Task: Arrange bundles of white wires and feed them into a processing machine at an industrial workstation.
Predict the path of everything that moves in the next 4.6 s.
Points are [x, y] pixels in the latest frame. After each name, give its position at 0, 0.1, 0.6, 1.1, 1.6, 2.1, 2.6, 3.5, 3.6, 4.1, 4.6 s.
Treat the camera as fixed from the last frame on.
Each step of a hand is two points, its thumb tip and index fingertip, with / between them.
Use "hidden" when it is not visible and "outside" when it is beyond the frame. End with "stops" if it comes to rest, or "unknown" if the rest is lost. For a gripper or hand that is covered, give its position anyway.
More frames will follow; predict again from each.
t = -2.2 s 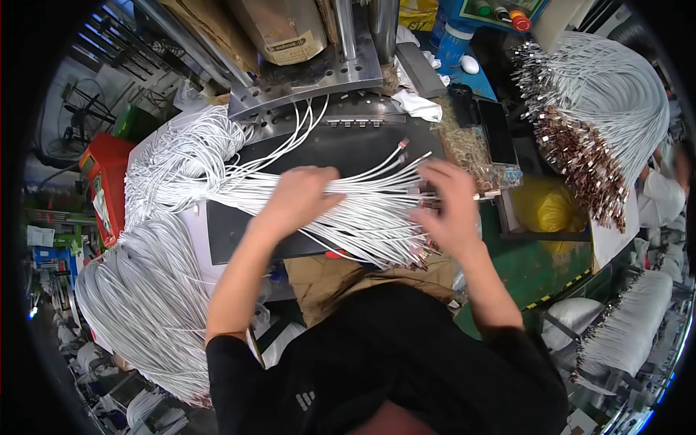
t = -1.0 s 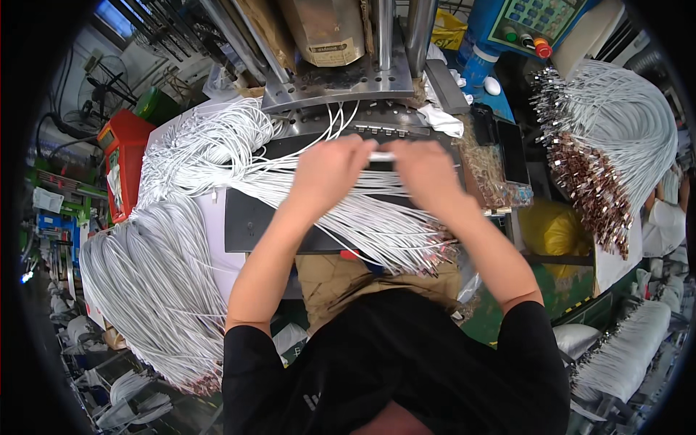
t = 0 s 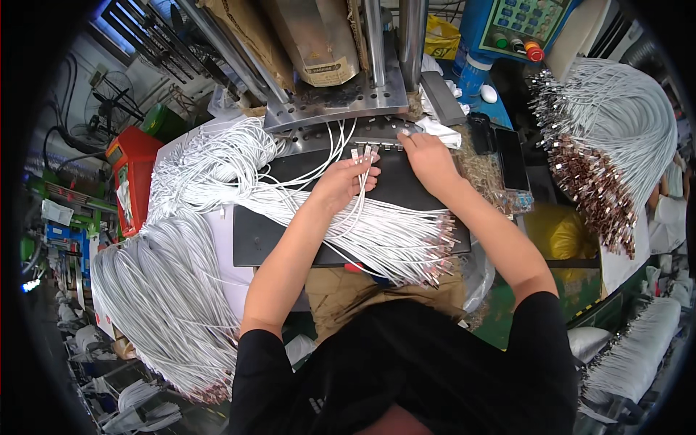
metal jig bar: [378, 144] [369, 146] [380, 146] [377, 151] [388, 150] [396, 148] [391, 156] [387, 169] [387, 169] [387, 169] [365, 153]
metal jig bar: hidden hidden hidden hidden hidden hidden hidden hidden hidden [358, 124] [381, 133]
set of four white wires: [335, 148] [335, 148] [335, 148] [335, 148] [335, 148] [335, 148] [335, 148] [323, 138] [319, 142] hidden hidden
set of four white wires: [362, 179] [363, 181] [373, 190] [370, 191] [370, 191] [370, 188] [376, 190] [380, 207] [380, 207] [380, 207] [364, 178]
white plastic molding runner: hidden hidden hidden hidden hidden hidden hidden hidden hidden [361, 139] [376, 148]
left hand: [369, 159]/[377, 160] [369, 162]/[377, 163] [388, 174]/[389, 183] [383, 174]/[386, 179] [379, 170]/[382, 177] [366, 163]/[372, 174] [373, 166]/[375, 181] [331, 137]/[338, 150] [339, 150]/[341, 162] [287, 177]/[285, 185] [382, 204]/[373, 204]
right hand: [407, 150]/[405, 134] [404, 154]/[394, 135] [403, 152]/[391, 154] [396, 163]/[391, 155] [395, 166]/[394, 157] [403, 165]/[406, 154] [401, 175]/[400, 164] [367, 79]/[368, 67] [367, 78]/[369, 67] [379, 121]/[388, 103] [400, 150]/[397, 138]

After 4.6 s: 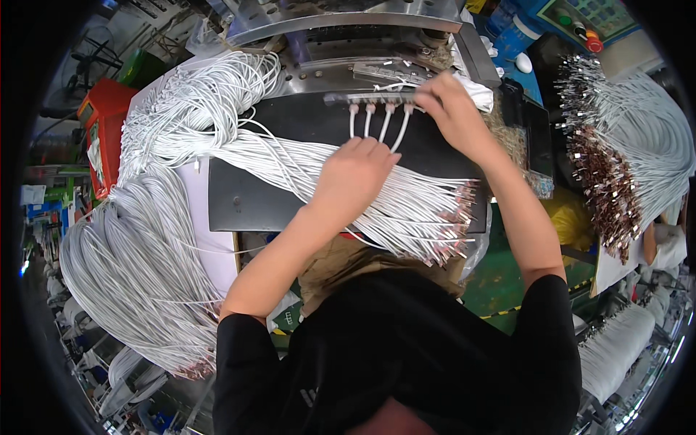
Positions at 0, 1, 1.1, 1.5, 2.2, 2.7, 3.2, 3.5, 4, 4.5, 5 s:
set of four white wires: [375, 130] [352, 92] [347, 92] [354, 83] stops
set of four white wires: hidden hidden hidden hidden hidden hidden hidden hidden [336, 113] [342, 87] [384, 111]
white plastic molding runner: [394, 87] [394, 87] [394, 87] [394, 87] [394, 87] [394, 87] [394, 87] [396, 119] hidden hidden hidden
left hand: [392, 164]/[382, 162] [342, 69]/[332, 51] [340, 38]/[331, 17] [337, 112]/[334, 97] [269, 234]/[278, 238] [270, 230]/[282, 235] [380, 214]/[379, 176] [372, 166]/[367, 139] [281, 122]/[271, 121] [309, 88]/[314, 85] [331, 124]/[327, 122]
right hand: [421, 102]/[418, 88] [355, 43]/[362, 25] [354, 41]/[360, 21] [428, 68]/[426, 52] [429, 252]/[435, 232] [428, 246]/[443, 213] [484, 162]/[465, 161] [418, 126]/[408, 119] [488, 239]/[484, 239] [376, 120]/[381, 70] [436, 117]/[440, 107]

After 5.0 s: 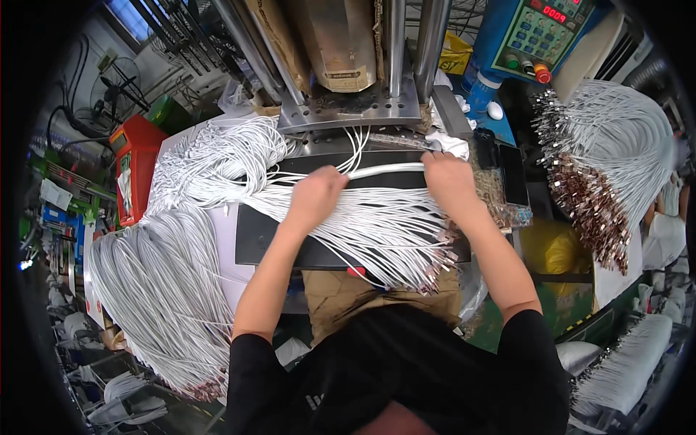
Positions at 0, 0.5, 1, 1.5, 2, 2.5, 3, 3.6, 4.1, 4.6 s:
metal jig bar: [394, 140] [394, 140] [394, 140] [400, 157] [394, 155] [393, 157] [399, 160] [402, 159] [401, 157] [395, 169]
set of four white wires: [383, 169] [391, 201] [372, 184] [388, 190] [389, 194] [383, 200] [384, 197] [386, 197] [383, 195] [390, 209]
left hand: [343, 180]/[339, 178] [392, 212]/[401, 223] [379, 154]/[385, 156] [398, 170]/[398, 173] [402, 180]/[404, 186] [400, 176]/[402, 187] [401, 171]/[404, 183] [396, 178]/[396, 188] [383, 171]/[384, 182] [370, 160]/[362, 165]
right hand: [425, 171]/[428, 162] [412, 169]/[409, 155] [415, 182]/[410, 173] [410, 169]/[403, 157] [412, 159]/[406, 157] [409, 170]/[405, 161] [404, 173]/[403, 162] [410, 177]/[410, 168] [410, 178]/[411, 167] [408, 169]/[415, 166]

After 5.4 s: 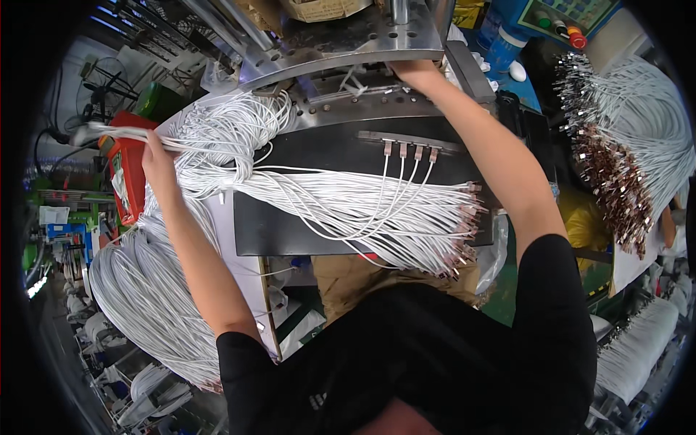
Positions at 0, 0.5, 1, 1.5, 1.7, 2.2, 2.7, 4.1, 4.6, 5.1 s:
metal jig bar: [364, 67] [405, 115] stops
set of four white wires: [402, 183] [407, 172] [355, 82] [362, 115] stops
set of four white wires: hidden hidden hidden hidden hidden hidden hidden hidden [377, 152] [378, 168]
white plastic molding runner: [355, 82] [399, 130] [399, 130] [399, 130] [399, 130] [399, 130] [399, 130] [416, 158] hidden hidden
left hand: [155, 134]/[168, 139] [410, 206]/[411, 194] [380, 101]/[366, 108] [350, 83]/[343, 61] [350, 81]/[344, 57] [353, 144]/[346, 118] [300, 247]/[312, 251] [370, 198]/[367, 169] [344, 169]/[337, 155] [336, 166]/[334, 161]
right hand: [375, 51]/[376, 34] [441, 146]/[442, 134] [375, 25]/[380, 23] [357, 86]/[358, 59] [355, 83]/[357, 57] [444, 102]/[442, 90] [457, 257]/[462, 242] [440, 164]/[430, 159] [514, 229]/[514, 220] [421, 160]/[413, 136]

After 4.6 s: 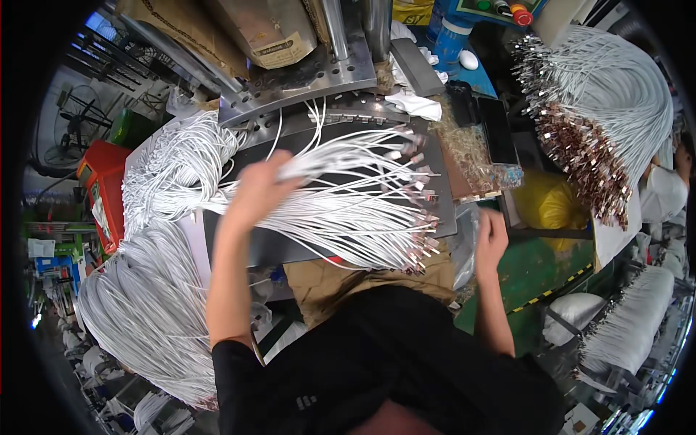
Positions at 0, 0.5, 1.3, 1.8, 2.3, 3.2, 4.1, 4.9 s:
metal jig bar: [357, 117] [357, 117] [357, 117] [357, 117] [354, 122] [357, 126] [363, 132] [367, 134]
set of four white wires: [332, 159] [332, 175] [338, 165] [361, 190] [346, 163] [342, 172] [349, 174] [353, 178]
left hand: [300, 179]/[293, 166] [292, 177]/[291, 172] [317, 159]/[307, 166] [371, 173]/[378, 183] [354, 141]/[359, 146] [359, 150]/[365, 158] [356, 145]/[364, 156] [342, 150]/[348, 161]
right hand: [483, 217]/[481, 209] [373, 160]/[364, 138] [374, 158]/[368, 149] [359, 142]/[350, 136] [377, 141]/[367, 117] [372, 138]/[368, 131] [371, 150]/[369, 140] [373, 151]/[373, 138]

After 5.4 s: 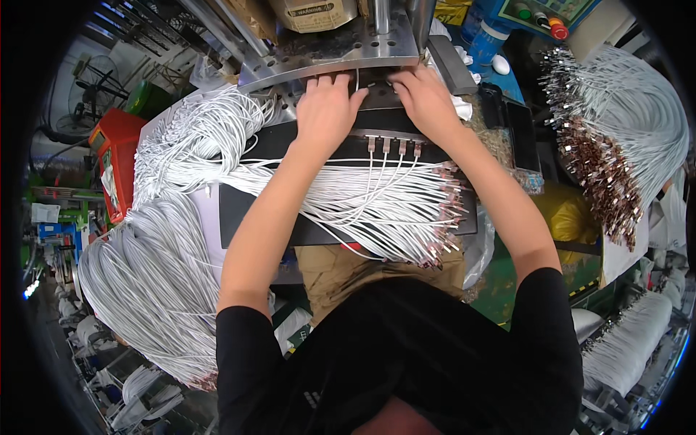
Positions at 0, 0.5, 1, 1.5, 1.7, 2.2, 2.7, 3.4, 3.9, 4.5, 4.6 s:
metal jig bar: [391, 134] [391, 134] [391, 134] [387, 132] [357, 114] hidden hidden hidden hidden hidden hidden
metal jig bar: hidden hidden [343, 77] [401, 108] stops
set of four white wires: [348, 87] [332, 79] [152, 130] hidden hidden hidden hidden hidden hidden hidden hidden
set of four white wires: [387, 176] [387, 176] [387, 176] [387, 162] [357, 148] [342, 66] [340, 108] [342, 99] stops
white plastic molding runner: hidden hidden [350, 86] [366, 115] stops
left hand: [361, 81]/[346, 84] [347, 90]/[338, 95] [158, 124]/[154, 130] [391, 191]/[392, 181] [377, 180]/[369, 177] [360, 79]/[351, 84] [329, 71]/[323, 50] [315, 260]/[322, 272] [281, 251]/[288, 256] [285, 248]/[294, 254] [290, 250]/[301, 257]
right hand: [394, 94]/[399, 79] [364, 30]/[369, 17] [362, 73]/[374, 53] [425, 142]/[424, 131] [399, 108]/[396, 101] [366, 22]/[373, 20] [339, 73]/[342, 50] [532, 178]/[520, 186] [439, 254]/[447, 235] [434, 248]/[444, 225] [442, 238]/[450, 217]

